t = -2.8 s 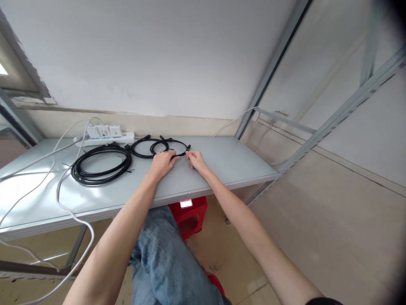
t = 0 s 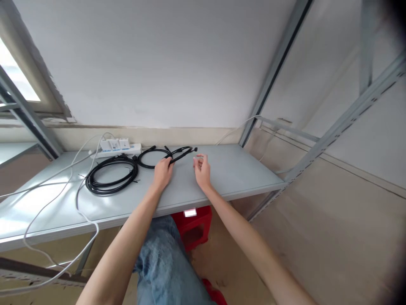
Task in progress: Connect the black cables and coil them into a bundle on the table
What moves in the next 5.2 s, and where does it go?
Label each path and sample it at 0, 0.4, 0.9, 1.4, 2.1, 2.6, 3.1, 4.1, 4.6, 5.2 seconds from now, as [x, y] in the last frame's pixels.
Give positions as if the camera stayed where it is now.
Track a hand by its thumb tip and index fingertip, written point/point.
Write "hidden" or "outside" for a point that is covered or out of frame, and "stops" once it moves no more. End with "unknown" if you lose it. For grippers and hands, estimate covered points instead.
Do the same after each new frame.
thin black cable coil: [178, 155] [164, 147] [161, 151] [157, 156] [166, 156] [164, 160] [168, 165] [118, 170] [116, 171] [144, 167]
thin black cable coil: [154, 158] [154, 158] [154, 158] [157, 158] [166, 160] [164, 164] [169, 168] [118, 174] [117, 173] [144, 170]
thick black cable coil: [112, 175] [112, 175] [112, 175] [112, 175] [112, 175] [112, 175] [112, 175] [112, 175] [116, 173] [144, 169]
left hand: [173, 162]/[173, 166] [150, 149]/[151, 163] [158, 156]/[152, 153] [158, 164]/[149, 154] [152, 162]/[144, 159] [158, 169]/[145, 160] unknown
right hand: [195, 159]/[196, 158] [185, 161]/[192, 150] [178, 150]/[176, 144] [172, 154]/[172, 147] [179, 154]/[179, 145] [179, 154]/[174, 144] [183, 158]/[183, 152] [132, 164]/[140, 153] [131, 172]/[139, 153] [157, 166]/[165, 150]

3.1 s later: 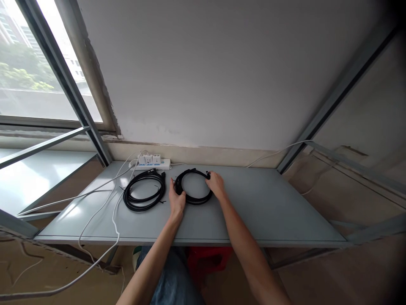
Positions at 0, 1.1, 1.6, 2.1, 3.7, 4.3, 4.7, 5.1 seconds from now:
thin black cable coil: [193, 185] [148, 187] [147, 186] [170, 188] [186, 177] [189, 177] [192, 175] [203, 165]
thin black cable coil: [193, 188] [148, 190] [147, 188] [170, 191] [186, 179] hidden hidden hidden
thick black cable coil: [145, 191] [145, 191] [147, 190] [170, 194] [188, 181] [195, 180] stops
right hand: [208, 180]/[209, 172] [160, 182]/[169, 170] [159, 188]/[167, 169] [183, 188]/[192, 170] [195, 174]/[197, 172] [183, 190]/[184, 182] [198, 177]/[195, 178] [214, 171]/[208, 172]

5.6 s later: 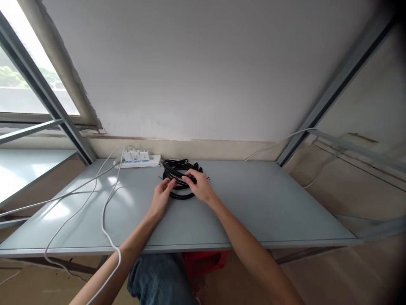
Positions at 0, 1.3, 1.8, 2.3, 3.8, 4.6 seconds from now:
thin black cable coil: [181, 175] hidden hidden [202, 162] [175, 168] [178, 176]
left hand: [175, 180]/[178, 181] [171, 186]/[163, 171] [182, 186]/[182, 187] [182, 165]/[194, 160] [190, 185]/[189, 182] [192, 188]/[191, 183]

